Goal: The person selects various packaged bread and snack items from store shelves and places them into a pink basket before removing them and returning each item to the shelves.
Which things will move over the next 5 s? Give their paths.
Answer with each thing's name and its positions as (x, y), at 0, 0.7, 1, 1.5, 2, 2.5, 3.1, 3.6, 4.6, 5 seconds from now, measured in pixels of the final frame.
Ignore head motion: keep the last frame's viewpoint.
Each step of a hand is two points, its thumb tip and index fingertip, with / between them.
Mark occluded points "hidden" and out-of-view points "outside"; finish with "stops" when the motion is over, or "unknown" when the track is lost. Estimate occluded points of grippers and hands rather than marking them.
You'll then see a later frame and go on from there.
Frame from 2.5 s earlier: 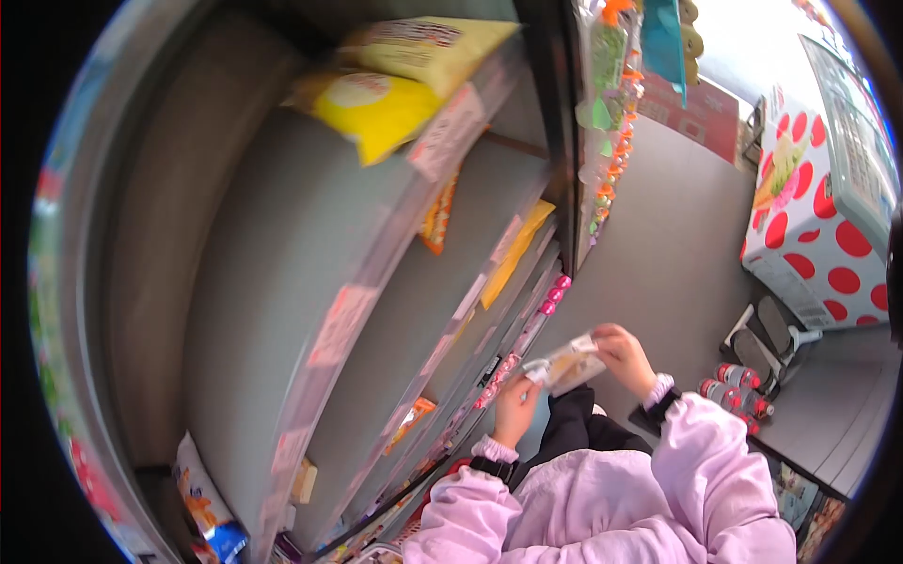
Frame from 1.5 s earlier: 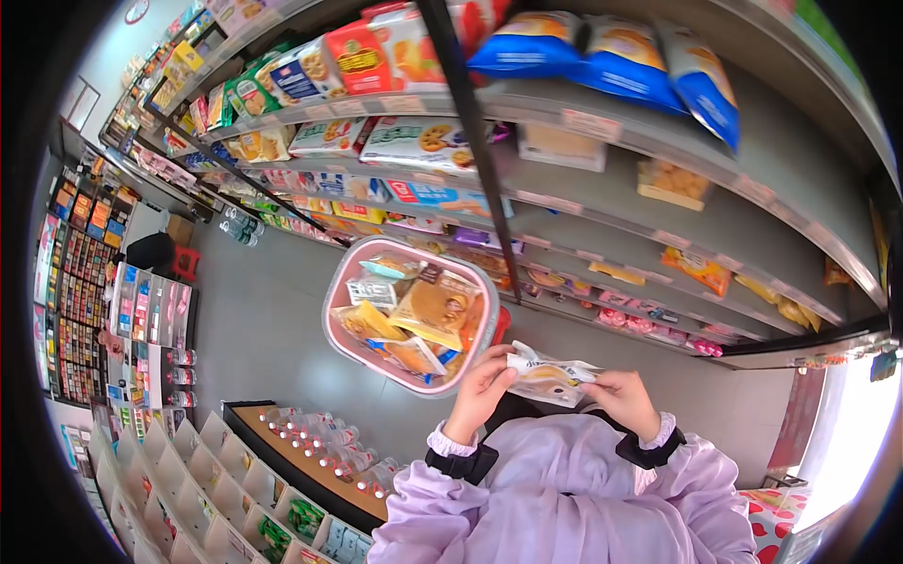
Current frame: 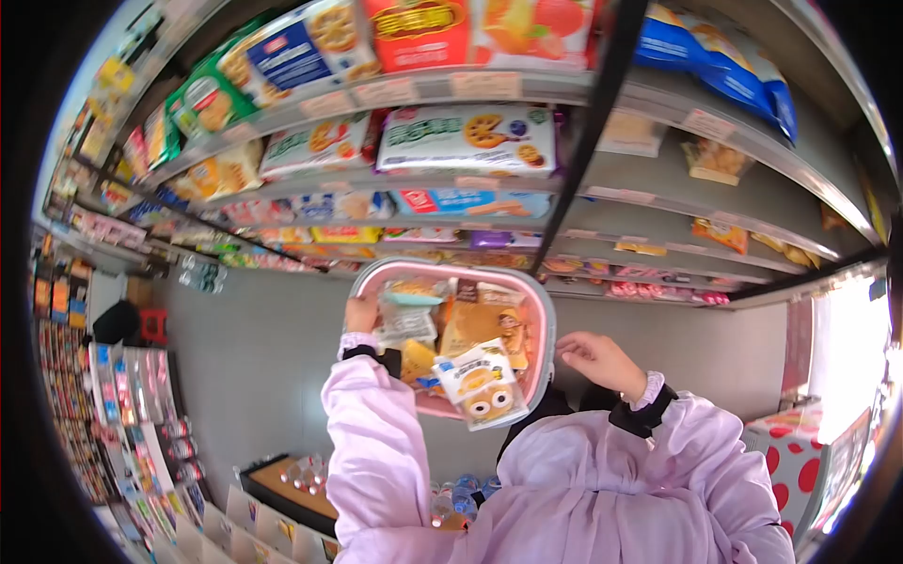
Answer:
white cake packet with cartoon eyes: (480, 385) (480, 385) (480, 385) (480, 385) (480, 385) (480, 385) (480, 385) (480, 385) (482, 387) (499, 395)
teal and clear round pastry packet: (413, 292) (413, 291) (429, 312) (642, 328) (643, 304) (604, 261) (579, 243) stops
left hand: (372, 289)/(375, 305) (371, 296)/(373, 303) (373, 345)/(376, 349) (586, 385)/(583, 378) (609, 323)/(605, 316) (577, 272)/(568, 266) (591, 256)/(565, 249) (612, 293)/(607, 283) (453, 393)/(448, 394) (468, 412)/(463, 412)
right hand: (569, 357)/(562, 347) (588, 367)/(581, 360) (552, 374)/(542, 352) (684, 352)/(661, 305) (664, 317)/(658, 299) (620, 260)/(613, 251) (592, 240)/(586, 238) (620, 255)/(618, 241) (506, 373)/(511, 368) (544, 386)/(543, 379)

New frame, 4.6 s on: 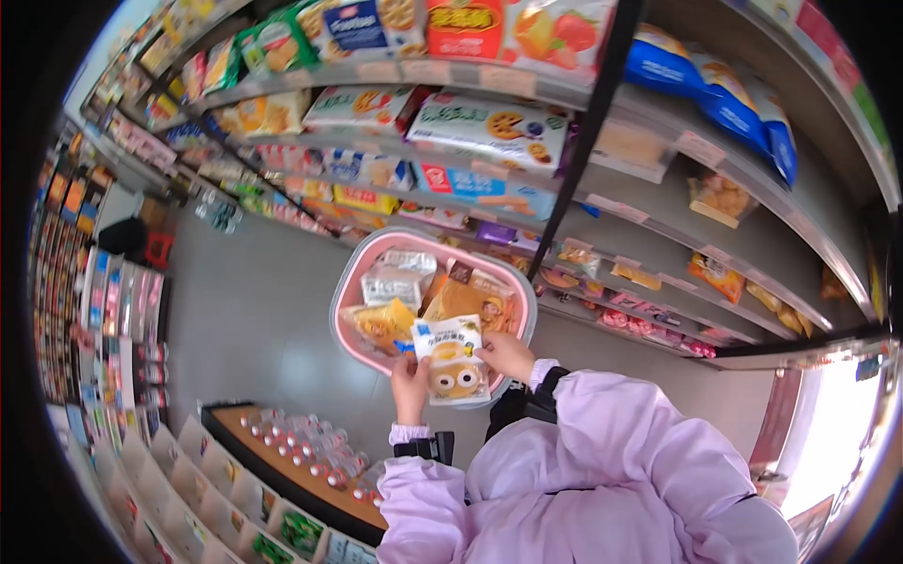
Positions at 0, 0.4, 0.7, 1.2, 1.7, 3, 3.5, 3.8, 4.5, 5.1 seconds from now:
white cake packet with cartoon eyes: (451, 361) (464, 365) (592, 353) (726, 391) (758, 404) (758, 335) hidden hidden hidden hidden
left hand: (424, 361)/(418, 361) (431, 376)/(426, 374) (544, 357)/(543, 350) (701, 379)/(700, 379) (744, 388)/(744, 387) (750, 329)/(750, 322) (752, 327)/(756, 319) (751, 329)/(749, 321) (700, 370)/(696, 367) (658, 369)/(653, 366)
right hand: (477, 353)/(483, 351) (508, 367)/(509, 362) (629, 361)/(627, 353) (741, 402)/(739, 399) (768, 418)/(766, 417) (769, 335)/(771, 332) (776, 328)/(777, 325) (773, 339)/(779, 336) (741, 421)/(741, 414) (715, 429)/(712, 416)

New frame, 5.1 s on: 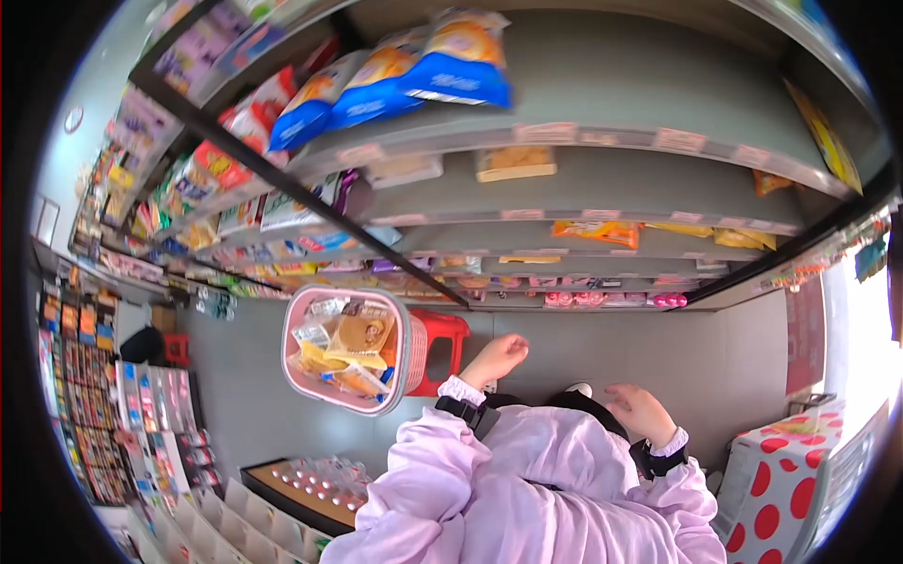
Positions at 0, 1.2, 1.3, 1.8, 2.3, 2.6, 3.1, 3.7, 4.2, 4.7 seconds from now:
brown and yellow record bread packet: (361, 330) (357, 333) (350, 337) (319, 336) (412, 354) (506, 367) (578, 346) (589, 323) (548, 270) (528, 259)
left hand: (526, 351)/(527, 348) (321, 348)/(324, 349) (312, 348)/(316, 349) (283, 353)/(309, 349) (375, 364)/(386, 335) (481, 364)/(489, 354) (562, 340)/(564, 337) (572, 314)/(571, 312) (534, 266)/(529, 259) (514, 242)/(515, 234)
right hand: (612, 408)/(610, 392) (364, 354)/(374, 354) (356, 351)/(365, 351) (312, 352)/(317, 352) (438, 385)/(458, 348) (533, 383)/(537, 367) (602, 368)/(609, 355) (612, 346)/(622, 332) (576, 294)/(584, 279) (556, 257)/(558, 244)

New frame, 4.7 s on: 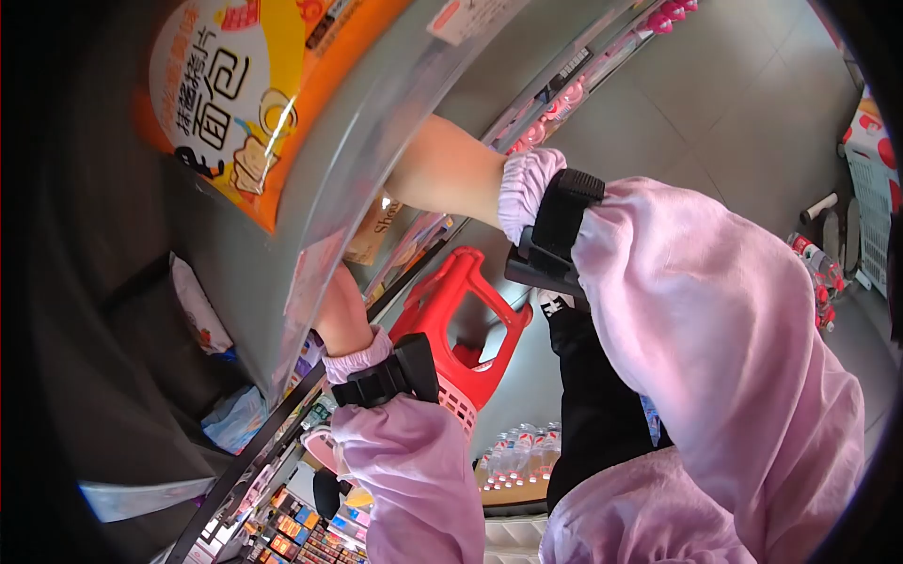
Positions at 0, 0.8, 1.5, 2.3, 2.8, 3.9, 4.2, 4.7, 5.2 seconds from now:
brown and yellow record bread packet: (374, 226) (399, 213) stops
orange bread packet: (370, 460) (370, 460) (370, 460) (369, 460) (339, 507) (303, 177) (331, 87) (322, 72) (292, 40)
left hand: (312, 249)/(300, 232) (463, 396)/(439, 370) (351, 497)/(339, 486) (352, 478)/(361, 479) (333, 527)/(335, 528) (218, 375)/(239, 349) (213, 252)/(225, 238) (220, 228)/(221, 204) (270, 408)/(246, 394)
right hand: (393, 181)/(370, 153) (511, 373)/(492, 335) (397, 513)/(381, 501) (407, 508)/(388, 491) (390, 523)/(375, 504) (628, 509)/outside outside unknown

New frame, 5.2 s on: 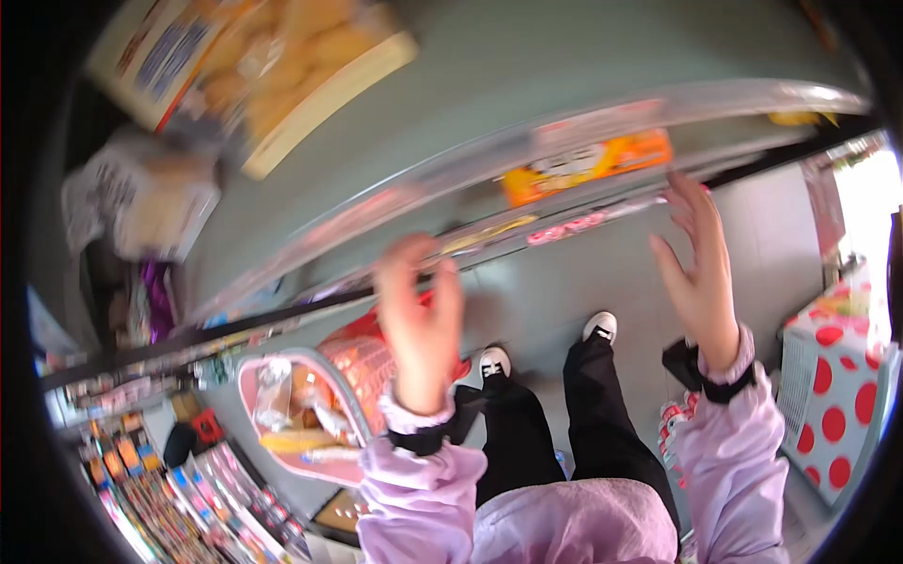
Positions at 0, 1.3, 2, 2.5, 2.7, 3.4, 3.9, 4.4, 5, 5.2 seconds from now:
white and blue toast packet with bear logo: hidden (305, 463) (385, 429) (547, 377) (601, 337) (614, 184) (603, 180) (615, 180) stops
left hand: (444, 263)/(431, 246) (289, 468)/(284, 459) (333, 437)/(350, 427) (496, 369)/(507, 365) (557, 313)/(565, 312) (545, 128)/(552, 124) (550, 138)/(542, 129) (565, 201)/(543, 179) (446, 396)/(448, 384) (364, 433)/(364, 423)
right hand: (661, 240)/(678, 178) (313, 470)/(319, 464) (429, 410)/(421, 405) (609, 373)/(600, 367) (651, 349)/(642, 333) (640, 211)/(638, 208) (636, 223)/(629, 206) (594, 290)/(589, 282) (485, 406)/(481, 399) (411, 455)/(404, 442)

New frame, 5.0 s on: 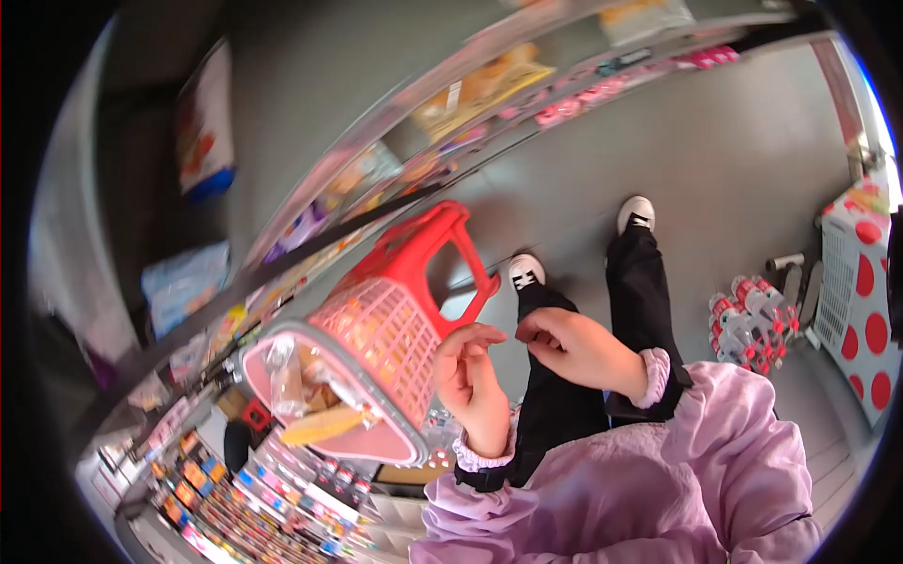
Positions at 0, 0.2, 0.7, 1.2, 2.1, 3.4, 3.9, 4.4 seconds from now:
sandwich packet with blue edge: (346, 395) (346, 395) (350, 395) (360, 402) (335, 411) (296, 139) (282, 144) (244, 189)
left hand: (478, 347)/(476, 331) (377, 424)/(372, 411) (345, 439)/(345, 430) (347, 437)/(335, 421) (306, 464)/(316, 428) (195, 205)/(198, 182) (213, 211)/(203, 182) (214, 285)/(201, 257)
right hand: (535, 347)/(528, 337) (447, 439)/(434, 422) (360, 424)/(358, 415) (363, 420)/(363, 415) (324, 487)/(321, 485) (224, 127)/(248, 78) (214, 141)/(237, 84) (177, 216)/(186, 181)

